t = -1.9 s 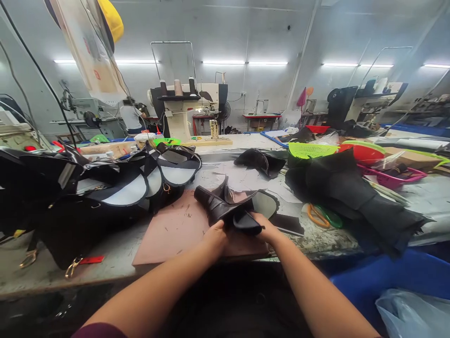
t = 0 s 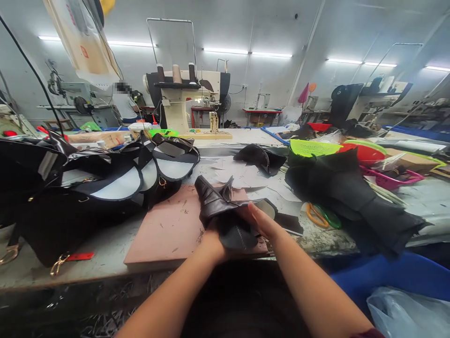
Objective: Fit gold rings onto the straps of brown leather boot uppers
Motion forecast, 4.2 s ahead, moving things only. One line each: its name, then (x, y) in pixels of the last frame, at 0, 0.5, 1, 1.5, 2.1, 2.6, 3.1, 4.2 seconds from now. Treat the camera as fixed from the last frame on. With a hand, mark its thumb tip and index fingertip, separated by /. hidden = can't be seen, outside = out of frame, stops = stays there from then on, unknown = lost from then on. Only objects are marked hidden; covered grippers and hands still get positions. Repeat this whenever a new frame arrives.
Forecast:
dark brown leather boot upper: (226, 212) (211, 210) (210, 210) (210, 208) (212, 204) (213, 204) (231, 208) (231, 208)
right hand: (251, 202)/(227, 203) (234, 247)/(231, 223) (246, 223)/(241, 224) (246, 224)/(240, 220) (249, 221)/(251, 224) (244, 216)/(237, 215) (249, 202)/(240, 199) (238, 228)/(239, 220)

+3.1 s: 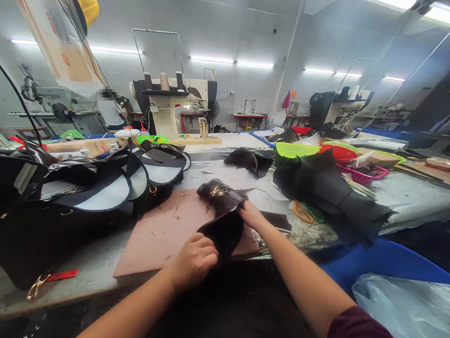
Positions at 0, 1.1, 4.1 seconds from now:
left hand: (213, 251)/(211, 264) (216, 270)/(219, 248) (221, 239)/(225, 229)
right hand: (240, 204)/(232, 201) (232, 231)/(232, 223) unknown

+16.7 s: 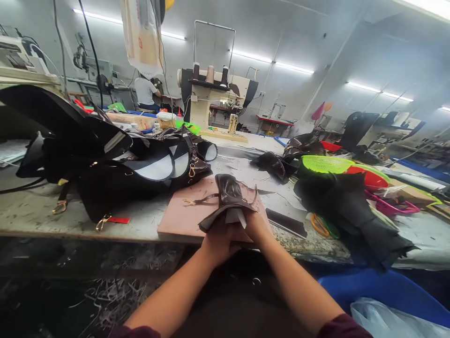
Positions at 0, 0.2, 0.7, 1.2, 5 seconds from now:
dark brown leather boot upper: (229, 201) (229, 202) (231, 202) (231, 200) (259, 193)
white reinforcement sheet: (236, 217) (237, 218) (239, 220) (238, 217) (246, 207)
left hand: (237, 248)/(236, 225) (234, 246)/(234, 227) (231, 248)/(233, 227) (229, 246)/(233, 234) unknown
right hand: (240, 214)/(238, 195) (240, 213)/(235, 194) (241, 222)/(240, 203) (245, 216)/(242, 205) (244, 200)/(244, 194)

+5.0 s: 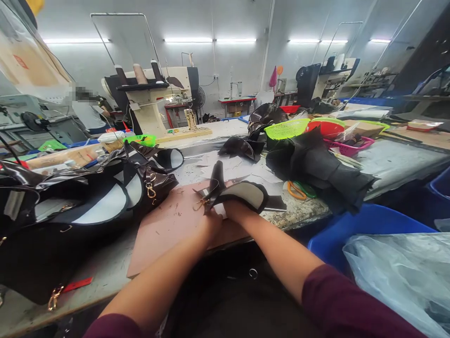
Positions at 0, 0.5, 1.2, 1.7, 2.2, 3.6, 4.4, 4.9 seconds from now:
dark brown leather boot upper: (229, 191) (232, 193) (200, 192) (202, 198) (202, 197) (202, 213) (219, 237) (215, 218)
right hand: (215, 204)/(215, 197) (234, 230)/(226, 217) (220, 216)/(222, 184) (228, 210)/(228, 181) (230, 214)/(232, 188) (224, 217)/(218, 206) (261, 197)/(254, 194) unknown

